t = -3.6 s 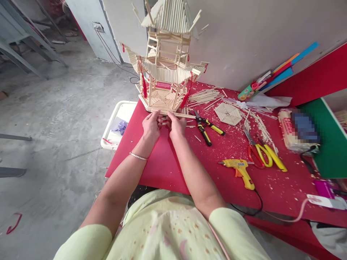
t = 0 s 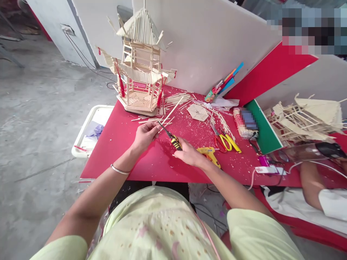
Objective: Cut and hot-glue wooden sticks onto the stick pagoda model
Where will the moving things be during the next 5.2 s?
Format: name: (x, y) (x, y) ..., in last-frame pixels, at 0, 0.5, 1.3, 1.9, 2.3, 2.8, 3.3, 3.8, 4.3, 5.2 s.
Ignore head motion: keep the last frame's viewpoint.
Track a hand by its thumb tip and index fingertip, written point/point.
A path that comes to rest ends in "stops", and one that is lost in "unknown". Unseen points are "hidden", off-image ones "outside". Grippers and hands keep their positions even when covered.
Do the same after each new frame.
yellow and black snips: (173, 140) (170, 138) (170, 142) (174, 142) (180, 139) (179, 140) (182, 140) (182, 140) (182, 140) (180, 143)
small bunch of thin wooden sticks: (170, 113) (171, 115) (171, 120) (172, 122) (154, 129) (156, 127) (164, 122) (157, 124) (153, 127) (152, 125)
left hand: (163, 125)/(159, 128) (162, 127)/(159, 130) (161, 136)/(159, 139) (161, 134)/(160, 137) (158, 130)/(156, 133) (151, 135)/(148, 137) (156, 134)/(155, 136) (152, 140)/(152, 139) (151, 142)/(151, 138) (151, 143)/(151, 141)
right hand: (176, 153)/(174, 144) (173, 150)/(171, 141) (176, 154)/(171, 139) (177, 155)/(173, 142) (178, 146)/(173, 142) (172, 134)/(175, 138) (161, 128)/(165, 129) (151, 132)/(151, 137) (150, 134)/(148, 137) (169, 152)/(174, 153)

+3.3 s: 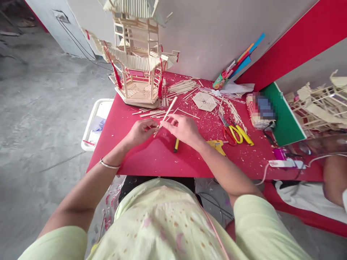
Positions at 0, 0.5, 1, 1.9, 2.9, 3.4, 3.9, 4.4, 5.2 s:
yellow and black snips: (177, 142) (177, 142) (177, 142) (184, 138) (183, 163) (164, 155) (157, 150) (158, 149) (168, 149)
small bunch of thin wooden sticks: (166, 116) (158, 118) (154, 121) (154, 119) (156, 118) (155, 118) (157, 118) (162, 119) (175, 121)
left hand: (158, 129)/(157, 131) (154, 135)/(154, 134) (153, 137)/(153, 133) (153, 139)/(153, 136) (152, 138)/(153, 134) (151, 138)/(153, 135) (150, 138)/(154, 133) (152, 138)/(156, 135) (161, 137)/(157, 140)
right hand: (162, 122)/(167, 123) (152, 127)/(153, 132) (151, 129)/(149, 132) (173, 147)/(178, 148) (179, 161)/(170, 151) (162, 167)/(168, 145) (155, 160)/(164, 140) (157, 159)/(164, 145) (165, 161)/(167, 147)

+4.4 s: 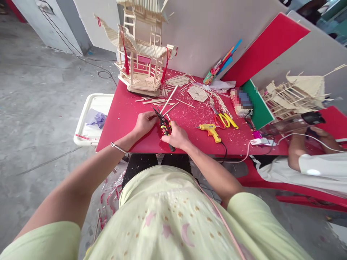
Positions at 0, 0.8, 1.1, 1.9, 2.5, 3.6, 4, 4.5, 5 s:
yellow and black snips: (165, 127) (174, 125) (174, 125) (175, 123) (181, 122) (188, 126) (188, 126) (177, 124) (173, 126)
small bunch of thin wooden sticks: (168, 101) (180, 102) (181, 103) (180, 103) (154, 110) hidden hidden (166, 117) (163, 118)
thin wooden stick: hidden hidden hidden hidden (171, 109) (171, 109) (169, 107) (166, 97) (165, 97)
left hand: (159, 118)/(161, 117) (169, 114)/(164, 119) (166, 115)/(165, 118) (166, 113)/(166, 116) (159, 110)/(157, 112) unknown
right hand: (164, 137)/(168, 126) (172, 137)/(173, 126) (172, 136)/(172, 124) (173, 133)/(172, 124) (183, 126)/(175, 123) (190, 122)/(182, 127) (189, 123)/(180, 129) (175, 134)/(175, 123) (171, 137)/(173, 121)

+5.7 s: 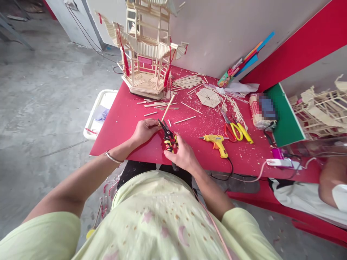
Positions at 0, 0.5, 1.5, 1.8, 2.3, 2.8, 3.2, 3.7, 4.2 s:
yellow and black snips: (169, 139) (176, 145) (201, 145) (191, 146) (172, 137) (171, 138) (170, 139) (168, 137) (170, 136)
short wooden stick: (185, 120) (185, 120) (192, 120) (174, 111) (164, 116) (165, 116) (164, 116) (164, 118) (166, 119)
left hand: (162, 127)/(162, 127) (162, 123)/(162, 123) (185, 121)/(183, 121) (167, 121)/(164, 123) (161, 127)/(161, 128) (161, 128)/(162, 129) (160, 128)/(160, 131) (159, 129)/(161, 130) (160, 129)/(163, 129)
right hand: (166, 152)/(172, 132) (172, 151)/(171, 141) (209, 152)/(187, 144) (186, 155)/(181, 142) (174, 150)/(178, 130) stops

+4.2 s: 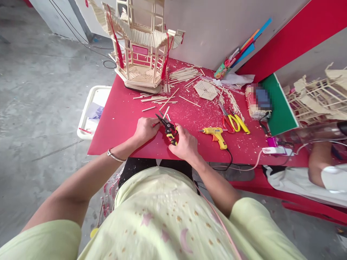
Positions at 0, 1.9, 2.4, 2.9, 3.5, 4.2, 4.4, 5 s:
yellow and black snips: (170, 131) hidden (183, 104) stops
small bunch of thin wooden sticks: hidden (157, 109) (155, 106) (150, 104) (159, 117) stops
left hand: (160, 125)/(162, 125) (160, 105)/(156, 109) (158, 103)/(155, 107) (151, 98)/(150, 103) (164, 120)/(161, 121) (162, 121)/(159, 116) (162, 121)/(159, 120) (162, 121)/(159, 122)

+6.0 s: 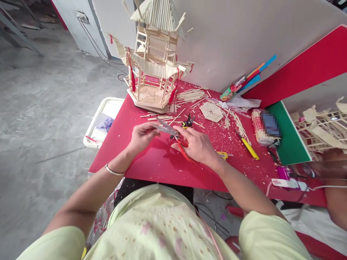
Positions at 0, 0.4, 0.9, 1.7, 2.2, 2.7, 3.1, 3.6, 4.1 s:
scissors with red and yellow handles: (176, 139) (175, 139) (176, 139) (172, 130) (177, 132) (178, 129) (177, 129) (178, 142) (176, 142)
small bunch of thin wooden sticks: (158, 129) (158, 129) (159, 127) (157, 127) (167, 138) (166, 137) (166, 134) (162, 131) (158, 130)
left hand: (162, 131)/(161, 129) (162, 130)/(160, 130) (163, 130)/(162, 126) (158, 125)/(158, 123) (169, 142)/(168, 141) (168, 137)/(167, 138) (169, 136)/(167, 138) (165, 133)/(164, 131) (163, 132)/(163, 131)
right hand: (172, 145)/(174, 126) (169, 144)/(172, 128) (172, 141)/(176, 134) (159, 131)/(164, 124) (167, 138)/(169, 127) (169, 134)/(172, 122) (168, 133)/(171, 122) (171, 150)/(176, 138) (168, 147)/(173, 138)

